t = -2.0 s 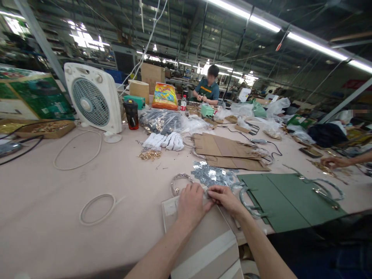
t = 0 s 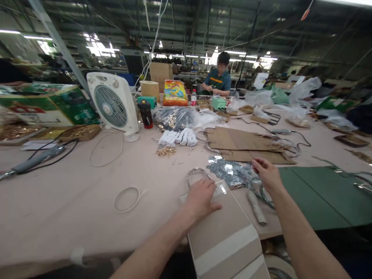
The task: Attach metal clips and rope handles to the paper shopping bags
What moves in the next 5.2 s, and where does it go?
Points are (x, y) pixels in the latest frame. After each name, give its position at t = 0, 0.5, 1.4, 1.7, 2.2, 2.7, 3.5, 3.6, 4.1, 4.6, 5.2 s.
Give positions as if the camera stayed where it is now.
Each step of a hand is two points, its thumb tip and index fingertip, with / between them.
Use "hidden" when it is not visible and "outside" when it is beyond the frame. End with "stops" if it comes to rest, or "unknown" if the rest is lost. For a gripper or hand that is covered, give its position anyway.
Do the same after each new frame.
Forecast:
beige bag panel with handle: (222, 231) (219, 234) (218, 235) (217, 234) (218, 233) (221, 235) (225, 216) (224, 215) (224, 215) (223, 215) (226, 218)
small silver metal clip: (253, 161) (212, 190) (207, 198) stops
left hand: (221, 208)/(218, 189) (210, 208)/(208, 192) (210, 207)/(207, 192) (209, 207)/(207, 193) (209, 207)/(208, 192) (204, 199)/(208, 192) stops
right hand: (251, 161)/(250, 161) (211, 191)/(211, 193) (209, 196)/(209, 200) (210, 197)/(208, 199) (209, 194)/(207, 195) (209, 195)/(207, 195) (253, 166)/(248, 164) (251, 169)/(247, 167) (249, 173)/(248, 173) stops

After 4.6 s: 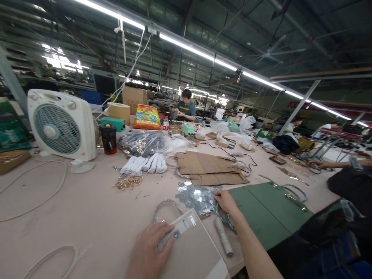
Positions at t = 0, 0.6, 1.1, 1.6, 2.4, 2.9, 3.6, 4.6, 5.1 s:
beige bag panel with handle: (192, 257) (194, 261) (194, 261) outside outside outside outside (188, 277) outside
tape-wrapped cylindrical pressing tool: (224, 236) (224, 236) (224, 236) (224, 236) (224, 236) (224, 236) (224, 236) (212, 212) (205, 217)
small silver metal clip: hidden hidden (212, 194) (223, 190) (150, 245) (143, 263) (148, 256) hidden hidden
left hand: (172, 237)/(173, 227) (172, 237)/(173, 228) (172, 237)/(173, 227) (154, 269)/(153, 244) (152, 262)/(154, 260) (158, 266)/(154, 252) (153, 265)/(150, 243) (196, 242)/(194, 231) (194, 242)/(193, 229)
right hand: (216, 197)/(214, 198) (215, 198)/(214, 200) (213, 197)/(212, 195) (221, 191)/(222, 190) (150, 251)/(150, 244) (150, 257)/(142, 255) (155, 252)/(154, 241) (221, 201)/(213, 198) (214, 199)/(208, 208)

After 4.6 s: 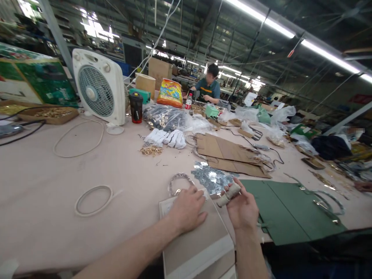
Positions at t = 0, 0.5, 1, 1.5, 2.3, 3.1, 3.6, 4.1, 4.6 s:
tape-wrapped cylindrical pressing tool: (229, 195) (220, 197) (213, 192) (210, 186) (219, 190) (216, 204) (203, 204) (202, 206) (198, 198)
left hand: (208, 215)/(208, 205) (206, 214)/(207, 203) (206, 213)/(204, 201) (207, 211)/(200, 190) (207, 211)/(200, 189) (189, 205)/(196, 202) (190, 204)/(195, 204) unknown
right hand: (242, 187)/(233, 182) (234, 183)/(226, 190) (217, 178)/(211, 188) (213, 168)/(210, 178) (221, 174)/(219, 186) (229, 189)/(225, 201) (215, 193)/(210, 205) (215, 196)/(209, 207) (200, 183)/(198, 197)

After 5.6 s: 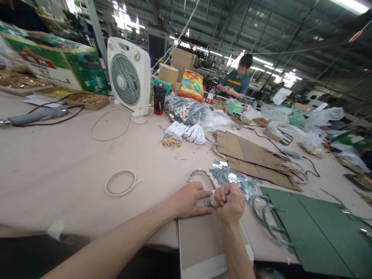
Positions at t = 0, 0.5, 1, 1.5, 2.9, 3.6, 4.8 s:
beige bag panel with handle: (209, 242) (211, 242) (211, 240) (213, 246) (211, 242) (212, 245) (214, 252)
tape-wrapped cylindrical pressing tool: (221, 199) (231, 202) (219, 199) (223, 211) hidden (223, 205) (193, 222)
left hand: (212, 216)/(213, 198) (212, 222)/(214, 200) (213, 222)/(213, 201) (212, 223)/(214, 200) (209, 220)/(206, 205) (211, 223)/(211, 203) (188, 210)/(193, 205)
right hand: (234, 184)/(229, 196) (237, 187)/(233, 201) (234, 186)/(230, 201) (241, 201)/(234, 214) unknown

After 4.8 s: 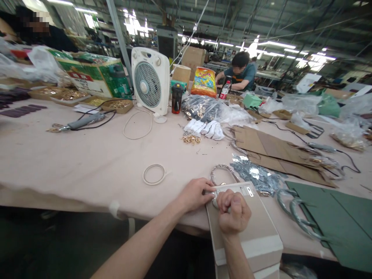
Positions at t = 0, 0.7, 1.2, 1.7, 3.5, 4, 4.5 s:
beige bag panel with handle: (243, 232) (247, 235) (250, 237) (248, 242) (244, 241) (261, 236) (262, 238)
tape-wrapped cylindrical pressing tool: (224, 205) (231, 204) (235, 203) (229, 209) (221, 197) (250, 201) (296, 212)

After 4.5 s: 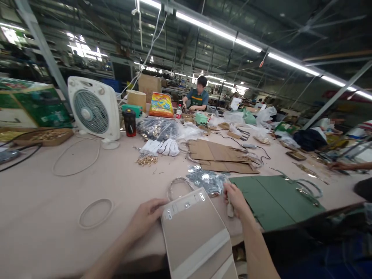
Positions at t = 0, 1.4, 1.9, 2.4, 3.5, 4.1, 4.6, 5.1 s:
beige bag panel with handle: (195, 236) (183, 255) (191, 248) (193, 247) (191, 242) (192, 240) (192, 240) (196, 239)
tape-wrapped cylindrical pressing tool: (230, 203) (224, 208) (224, 208) (224, 208) (208, 202) (190, 198) (192, 197) (226, 205)
strip of beige tape: hidden outside outside outside hidden hidden hidden (179, 217)
left hand: (165, 208)/(171, 204) outside unknown
right hand: (225, 183)/(228, 190) outside/(138, 278) (188, 224)/(189, 207) (183, 224)/(187, 206) (215, 188)/(209, 189) (195, 181)/(193, 191) (196, 181)/(195, 194) (221, 191)/(222, 199)

